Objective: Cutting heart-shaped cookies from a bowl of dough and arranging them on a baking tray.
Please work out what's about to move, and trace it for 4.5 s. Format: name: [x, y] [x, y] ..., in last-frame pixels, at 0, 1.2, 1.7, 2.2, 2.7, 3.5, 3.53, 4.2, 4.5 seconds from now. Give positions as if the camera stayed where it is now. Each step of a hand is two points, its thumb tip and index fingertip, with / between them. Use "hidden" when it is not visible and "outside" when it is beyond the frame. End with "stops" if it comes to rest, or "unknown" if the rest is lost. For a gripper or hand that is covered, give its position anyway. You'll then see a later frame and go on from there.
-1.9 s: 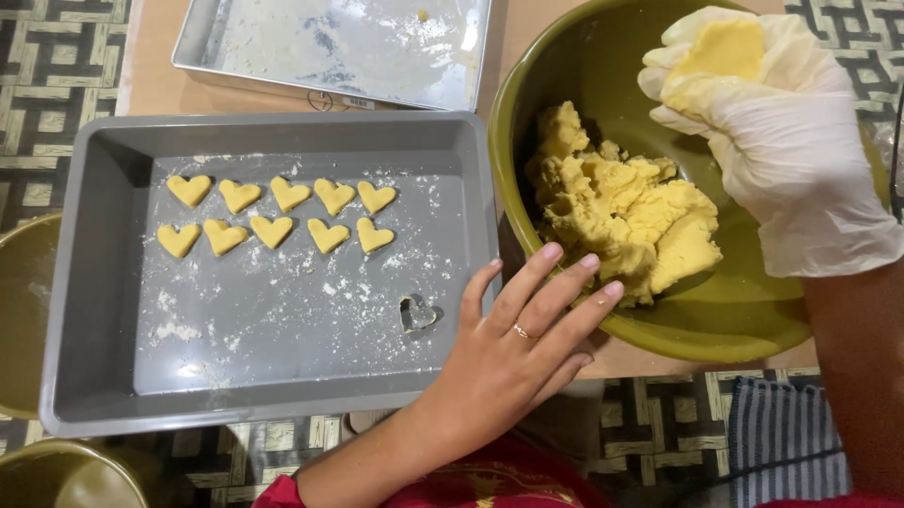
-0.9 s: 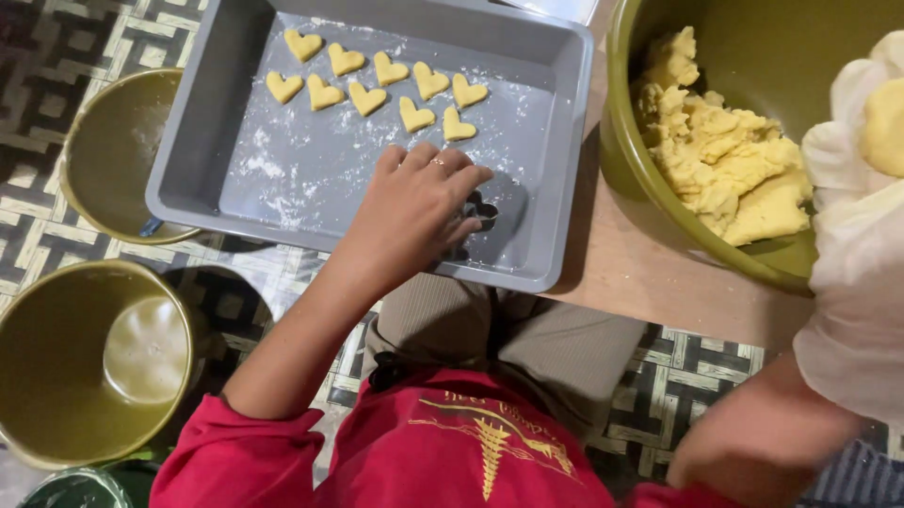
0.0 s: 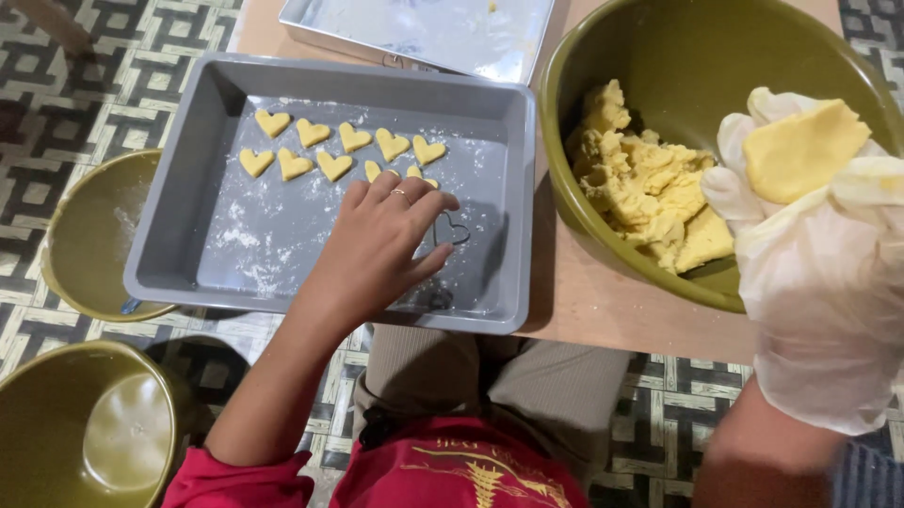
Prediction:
metal heart-shaped cookie cutter: [451, 230] [756, 163] [765, 159] [763, 158] [747, 156] [733, 158] [732, 158] [710, 162] [715, 172]
small piece of yellow dough: [801, 150] [757, 141] [768, 139] [769, 141] [752, 140] [740, 139] [739, 139] [721, 149] [729, 154]
left hand: [444, 246]/[445, 203] [724, 189]/[752, 105] [738, 183]/[767, 108] [734, 167]/[750, 118] [722, 169]/[729, 124] [708, 169]/[713, 122] [707, 166]/[710, 121] [693, 171]/[689, 127] [694, 176]/[695, 133]
right hand: [819, 172]/[801, 101] [773, 187]/[772, 133] [753, 200]/[774, 144] [745, 200]/[788, 142] [724, 200]/[780, 147] [720, 197]/[782, 153] [721, 195]/[783, 153] [731, 173]/[781, 141] [758, 161]/[717, 91]

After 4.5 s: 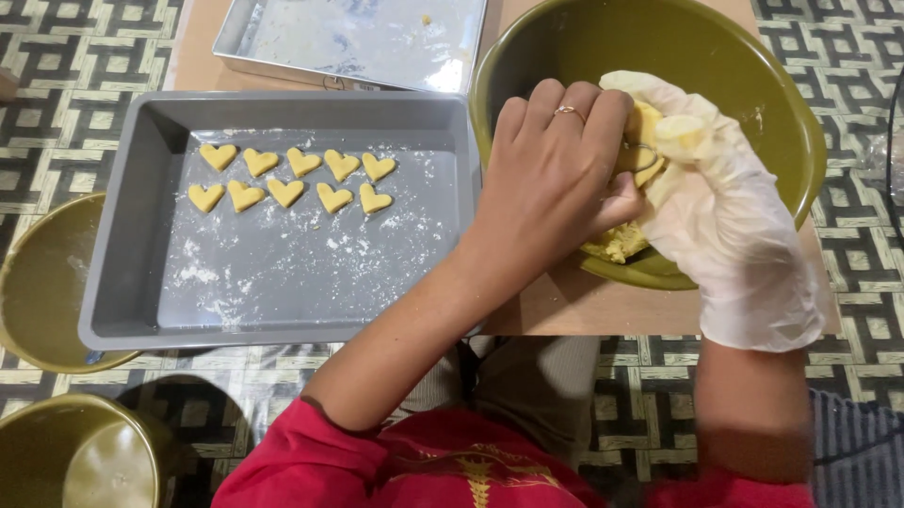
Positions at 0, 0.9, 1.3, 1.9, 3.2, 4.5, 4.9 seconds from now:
metal heart-shaped cookie cutter: [633, 155] [630, 156] [630, 147] [630, 146] [622, 159] [362, 160] [295, 187]
small piece of yellow dough: [644, 137] [647, 138] [662, 151] hidden [645, 153] hidden hidden
heart-shaped dough cookie: hidden [633, 159] [631, 149] [630, 148] [623, 160] [364, 160] [297, 187]
left hand: [617, 161]/[608, 120] [612, 167]/[606, 114] [611, 152]/[603, 98] [616, 151]/[603, 98] [610, 163]/[601, 112] [364, 180]/[334, 156] [301, 208]/[272, 181]
right hand: [669, 141]/[625, 78] [641, 103]/[629, 69] [665, 146]/[636, 112] [647, 170]/[636, 132] [654, 163]/[672, 145] [734, 216]/[721, 189] [647, 269]/[616, 238]

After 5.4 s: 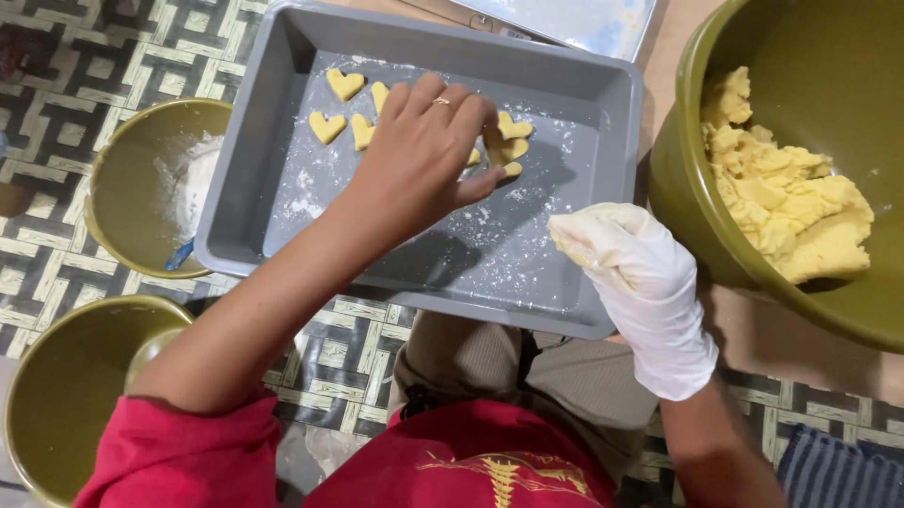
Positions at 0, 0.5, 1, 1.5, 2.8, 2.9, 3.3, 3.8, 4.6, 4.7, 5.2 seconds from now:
metal heart-shaped cookie cutter: [508, 128] [549, 140] [555, 136] [552, 139] [547, 132] stops
small piece of yellow dough: [571, 248] [581, 220] [584, 204] [587, 190] hidden hidden hidden hidden hidden hidden hidden
heart-shaped dough cookie: [510, 128] [549, 141] [556, 137] [552, 140] [545, 131] [545, 131] [543, 136] [541, 137] [543, 137] [542, 138] [537, 139]
left hand: [495, 169]/[482, 122] [538, 151]/[526, 110] [547, 149]/[535, 110] [544, 148]/[531, 108] [544, 126]/[533, 92] [545, 126]/[533, 93] [542, 130]/[530, 96] [542, 133]/[532, 95] [542, 138]/[531, 96] [543, 137]/[529, 97] [540, 131]/[530, 96]
right hand: [562, 249]/[563, 224] [583, 223]/[581, 200] [584, 201]/[581, 182] [586, 184]/[581, 162] [574, 143]/[569, 142] [572, 141]/[570, 139] [572, 137]/[569, 135] [570, 136]/[567, 132] [569, 127]/[568, 129] [567, 131]/[559, 128] [581, 139]/[578, 136]

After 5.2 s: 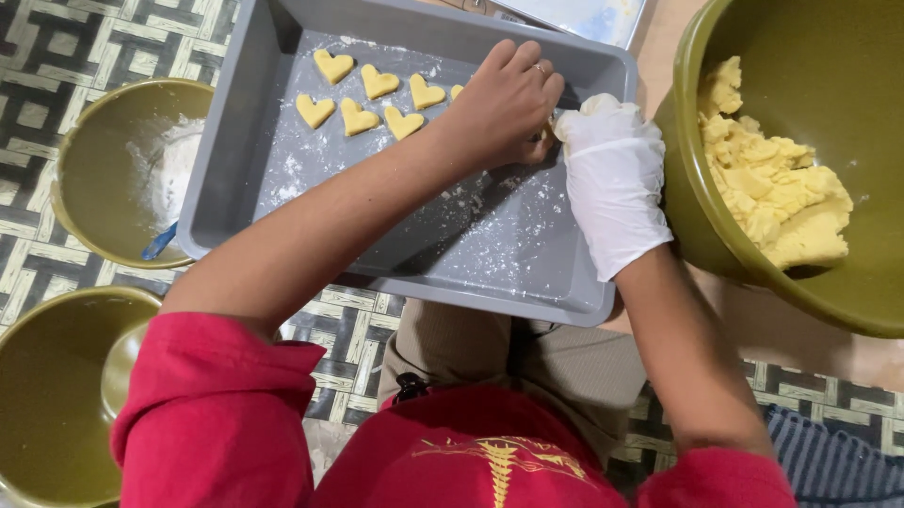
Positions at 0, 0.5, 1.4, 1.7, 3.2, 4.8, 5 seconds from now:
metal heart-shaped cookie cutter: [548, 130] [555, 120] [526, 240] hidden [525, 248] stops
small piece of yellow dough: hidden hidden [656, 349] hidden [837, 68] hidden hidden
left hand: [546, 125]/[538, 89] [546, 135]/[533, 91] [534, 255]/[523, 233] [577, 267]/[560, 267] [708, 352]/[766, 276] [699, 349]/[754, 285] [702, 349]/[757, 285]
right hand: [588, 135]/[585, 132] [593, 148]/[577, 122] [656, 341]/[663, 319] [781, 388]/[762, 382] [791, 89]/[794, 91] unknown

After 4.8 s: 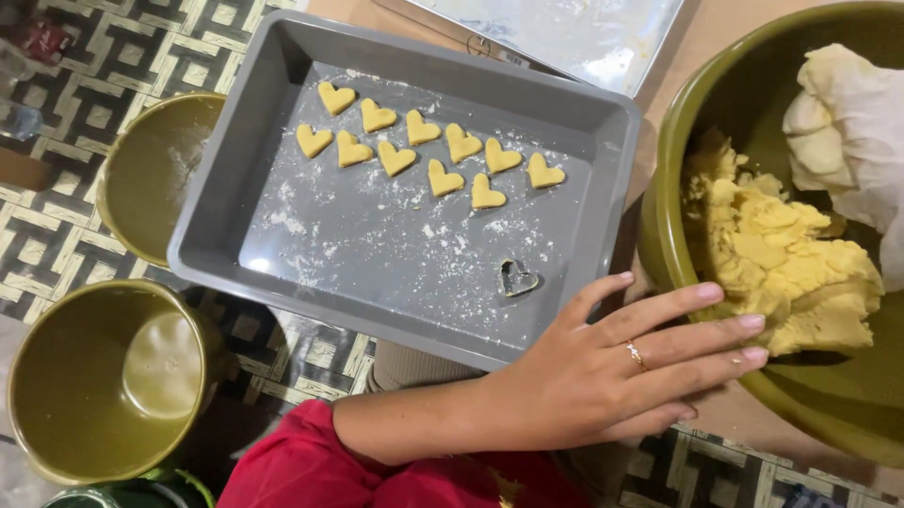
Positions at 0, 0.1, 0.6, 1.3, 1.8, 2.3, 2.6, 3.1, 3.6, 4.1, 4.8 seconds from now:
small piece of yellow dough: hidden hidden hidden [776, 127] [807, 149] [830, 144] [825, 140] [817, 134] [816, 141] [831, 132] [787, 124]

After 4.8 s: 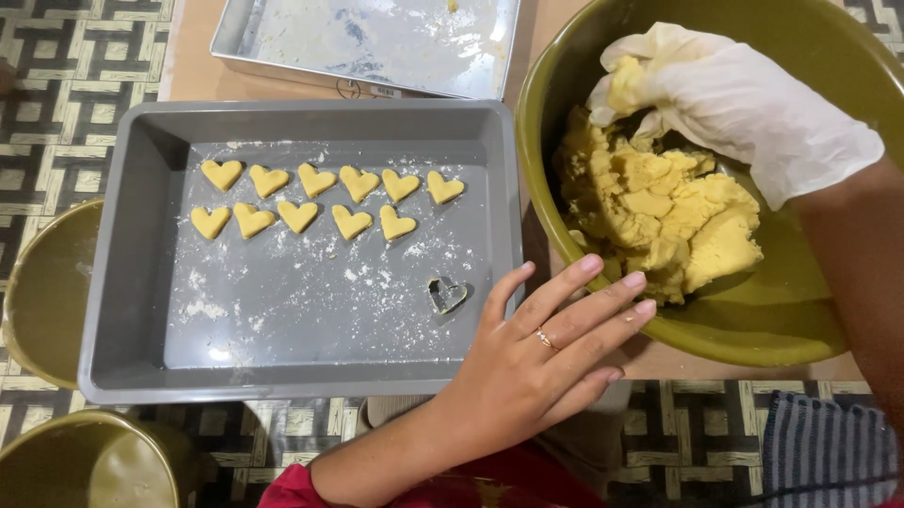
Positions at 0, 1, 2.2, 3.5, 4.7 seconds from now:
small piece of yellow dough: [626, 85] [642, 64] hidden [769, 91] [721, 95]
right hand: [624, 83]/[601, 62] [656, 33]/[644, 67] [705, 116]/[683, 124] [788, 35]/[760, 73] [713, 110]/[719, 64]

